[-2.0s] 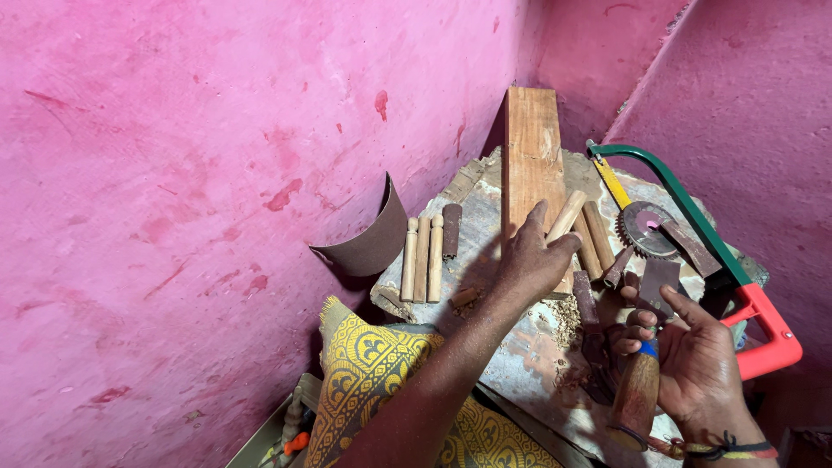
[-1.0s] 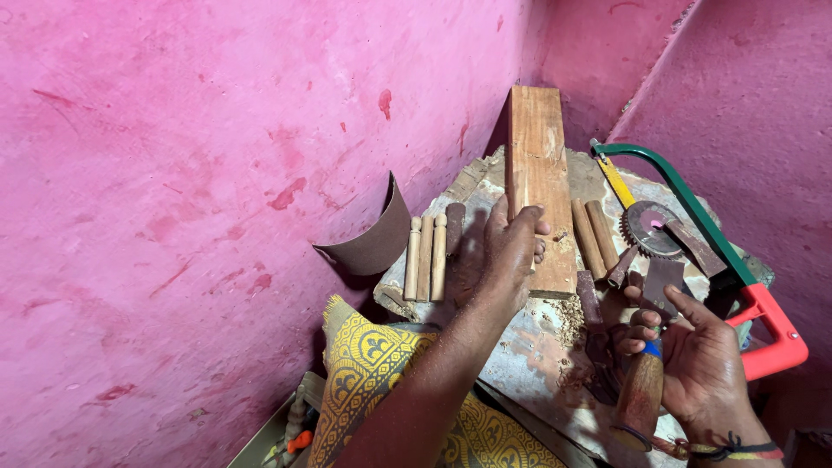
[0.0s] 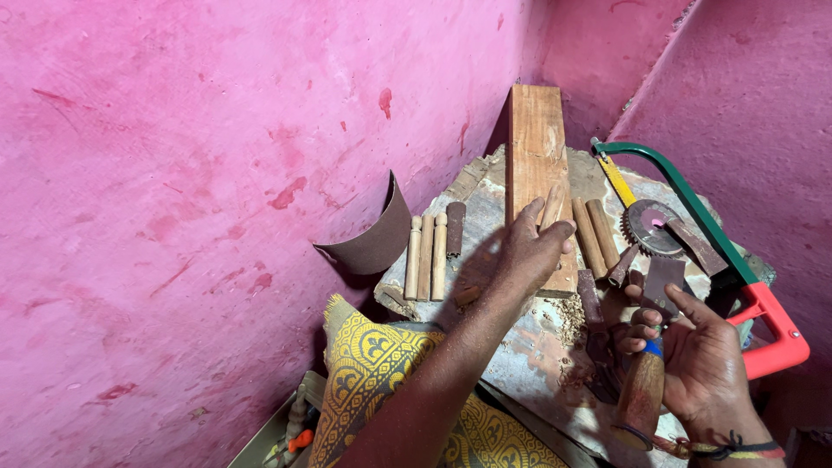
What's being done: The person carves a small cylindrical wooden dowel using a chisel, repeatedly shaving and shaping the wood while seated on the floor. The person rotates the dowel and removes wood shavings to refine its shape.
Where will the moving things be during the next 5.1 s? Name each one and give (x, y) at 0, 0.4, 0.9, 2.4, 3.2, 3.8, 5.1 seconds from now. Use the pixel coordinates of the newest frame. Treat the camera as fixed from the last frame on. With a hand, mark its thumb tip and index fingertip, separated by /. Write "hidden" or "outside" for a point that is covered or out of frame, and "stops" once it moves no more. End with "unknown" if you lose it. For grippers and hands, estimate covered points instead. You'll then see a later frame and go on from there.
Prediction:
pale wooden dowel: (547, 226) (502, 209) (552, 216) (580, 244) (598, 248) (643, 274) (606, 256)
wide chisel with wooden handle: (651, 347) (654, 347) (626, 341) (601, 348) (624, 333) (668, 308) (633, 331)
left hand: (572, 227)/(538, 201) (496, 196)/(502, 191) (538, 199)/(566, 205) (567, 239)/(581, 219) (589, 235)/(598, 214) (635, 271)/(639, 253) (598, 240)/(616, 226)
right hand: (673, 289)/(630, 290) (674, 289)/(634, 292) (650, 285)/(621, 285) (589, 307)/(594, 270) (610, 287)/(615, 249) (679, 254)/(688, 220) (625, 276)/(635, 240)

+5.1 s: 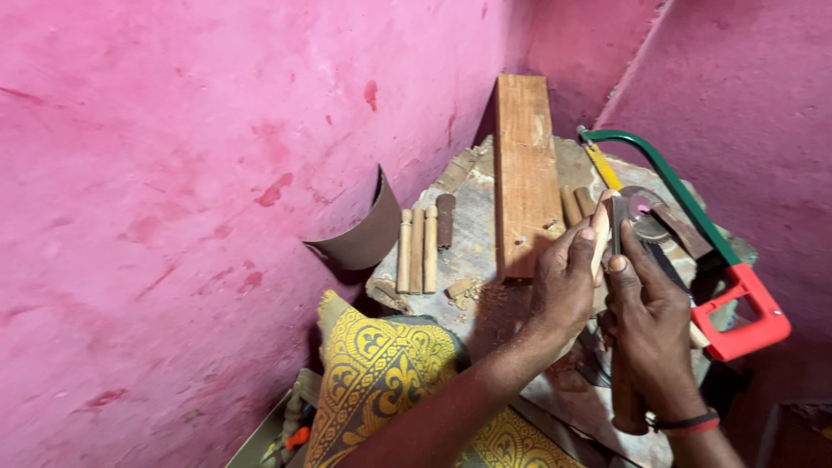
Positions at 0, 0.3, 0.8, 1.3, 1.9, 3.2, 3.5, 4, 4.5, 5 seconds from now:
pale wooden dowel: (597, 243) (601, 242) (581, 235) (603, 247) (593, 240) (605, 249) (601, 247) (598, 237) (602, 240) (612, 253)
wide chisel with wooden handle: (625, 316) (631, 308) (605, 337) (630, 303) (615, 325) (629, 312) (627, 310) (615, 322) (631, 303) (636, 306)
left hand: (588, 228)/(605, 213) (586, 236)/(599, 223) (570, 223)/(593, 216) (592, 232)/(608, 228) (582, 224)/(601, 214) (593, 239)/(604, 228) (590, 233)/(610, 232) (580, 223)/(598, 217) (590, 228)/(607, 227) (602, 238)/(607, 235)
right hand: (616, 262)/(624, 226) (620, 252)/(632, 215) (591, 282)/(598, 242) (626, 246)/(635, 210) (606, 275)/(618, 239) (627, 256)/(638, 222) (622, 256)/(630, 222) (612, 271)/(626, 235) (627, 250)/(636, 214) (636, 248)/(645, 213)

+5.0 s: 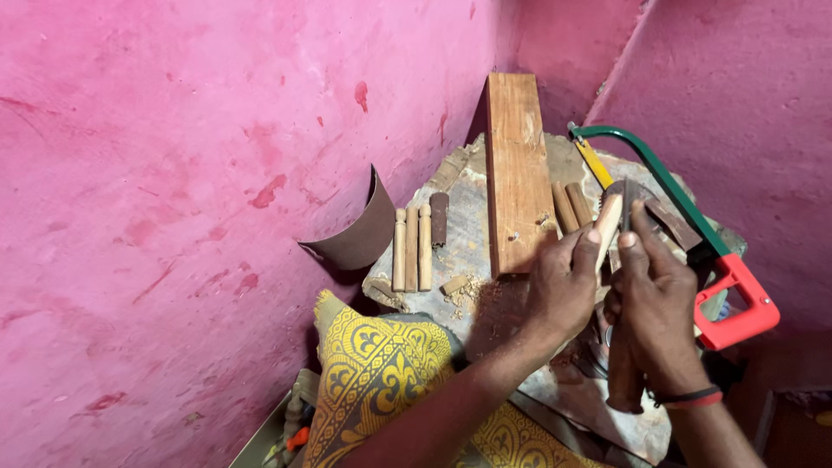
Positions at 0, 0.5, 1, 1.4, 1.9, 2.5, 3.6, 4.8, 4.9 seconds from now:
pale wooden dowel: (602, 247) (552, 216) (561, 226) (561, 222) (584, 240) (588, 233) (547, 197) (576, 215) (585, 214)
wide chisel with wooden handle: (627, 299) (580, 335) (587, 321) (585, 313) (608, 302) (643, 297) (631, 326) (705, 330) (700, 330)
left hand: (591, 232)/(597, 229) (536, 193)/(560, 212) (546, 208)/(569, 209) (548, 200)/(573, 207) (570, 214)/(590, 207) (576, 212)/(591, 209) (548, 186)/(543, 177) (576, 194)/(591, 206) (585, 193)/(604, 200)
right hand: (625, 241)/(633, 206) (563, 283)/(569, 246) (578, 268)/(584, 234) (576, 261)/(581, 223) (601, 243)/(607, 201) (641, 235)/(637, 208) (588, 285)/(602, 300) (709, 251)/(694, 270) (706, 252)/(688, 271)

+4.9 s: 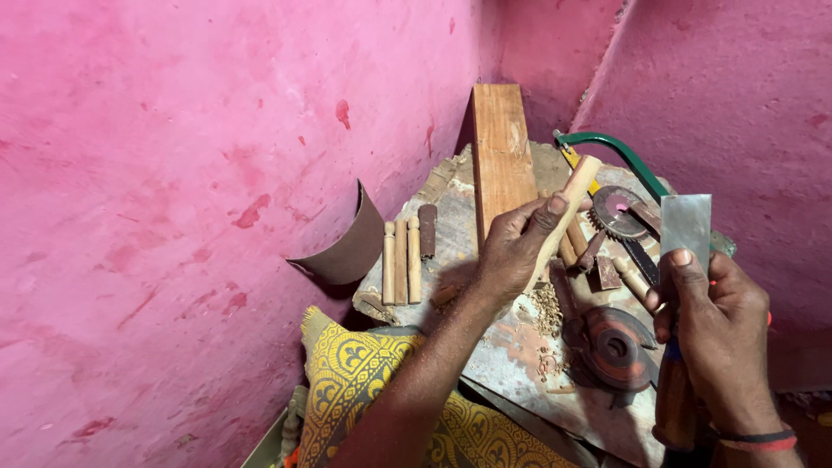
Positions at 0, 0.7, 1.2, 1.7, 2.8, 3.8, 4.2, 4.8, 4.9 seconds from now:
pale wooden dowel: (560, 222) (595, 268) (592, 267) (544, 241) (538, 259) (541, 267) (553, 267) (548, 261) (550, 260)
wide chisel with wooden handle: (679, 333) (650, 324) (640, 330) (629, 343) (630, 352) (632, 356) (635, 357) (635, 341) (637, 344)
left hand: (557, 202)/(580, 208) (612, 251)/(628, 276) (610, 249)/(622, 277) (565, 210)/(576, 213) (579, 246)/(577, 261) (589, 252)/(588, 270) (608, 261)/(602, 269) (594, 248)/(595, 268) (589, 240)/(597, 266)
right hand: (680, 255)/(665, 274) (641, 261)/(641, 263) (620, 272)/(623, 268) (613, 272)/(602, 280) (611, 275)/(598, 319) (611, 281)/(597, 328) (614, 287)/(605, 328) (613, 280)/(611, 327) (611, 278)/(612, 327)

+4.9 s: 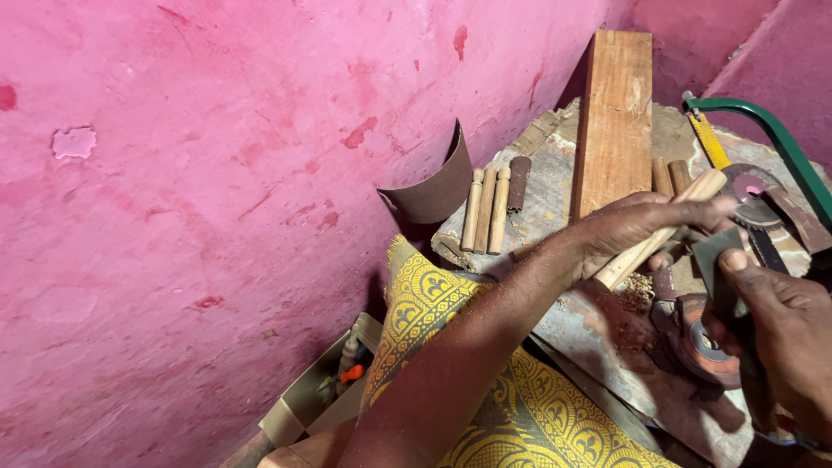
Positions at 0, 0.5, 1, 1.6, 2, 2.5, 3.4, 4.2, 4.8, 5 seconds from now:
pale wooden dowel: (662, 230) (649, 246) (651, 248) (646, 248) (644, 255) (611, 221) (628, 246) (643, 254) (614, 230) (598, 210)
wide chisel with wooden handle: (747, 337) (788, 325) (770, 339) (799, 342) (780, 349) (739, 357) (767, 356) (809, 356) (736, 366) (726, 365)
left hand: (726, 212)/(716, 246) (683, 195)/(688, 193) (686, 195)/(678, 189) (686, 204)/(687, 194) (684, 206)/(688, 188) (643, 168)/(641, 157) (666, 196)/(658, 207) (701, 213)/(687, 227) (653, 172)/(643, 198) (627, 154)/(622, 184)
right hand: (735, 261)/(717, 314) (732, 255)/(743, 297) (699, 257)/(723, 278) (721, 264)/(748, 292) (698, 267)/(727, 296) (640, 280)/(676, 306) (675, 270)/(708, 297) (717, 261)/(751, 302) (636, 282)/(677, 317) (624, 290)/(661, 315)

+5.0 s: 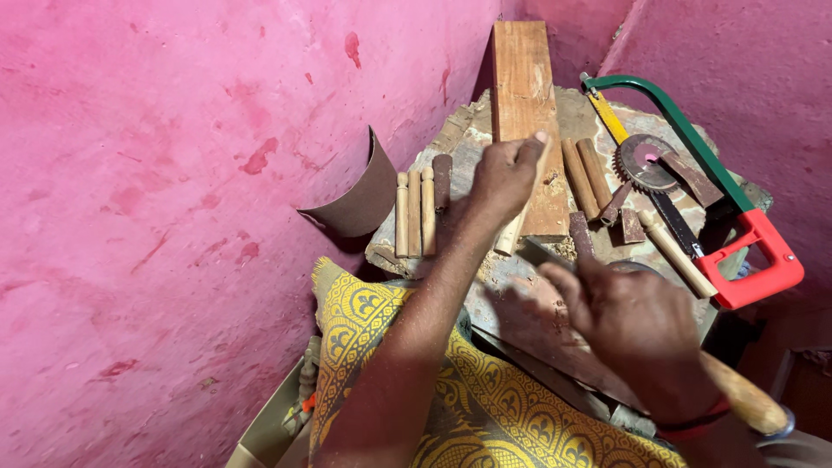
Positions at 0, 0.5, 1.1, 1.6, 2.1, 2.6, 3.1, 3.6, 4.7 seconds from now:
pale wooden dowel: (524, 198) (566, 239) (525, 209) (564, 238) (527, 205) (563, 238) (537, 208) (563, 238) (524, 201)
wide chisel with wooden handle: (650, 333) (712, 312) (654, 334) (709, 314) (645, 347) (710, 315) (662, 340) (708, 315) (750, 286)
left hand: (539, 140)/(541, 169) (604, 185)/(597, 195) (545, 149)/(545, 159) (598, 185)/(598, 205) (547, 140)/(562, 155) (598, 186)/(603, 195) (549, 153)/(563, 155) (600, 185)/(609, 192) (520, 146)/(545, 159)
right hand: (550, 276)/(589, 294) (620, 238)/(660, 272) (551, 277)/(577, 234) (618, 238)/(654, 267) (543, 285)/(581, 307) (617, 239)/(654, 270) (560, 273)/(583, 237) (620, 239)/(658, 274) (705, 220)/(712, 242)

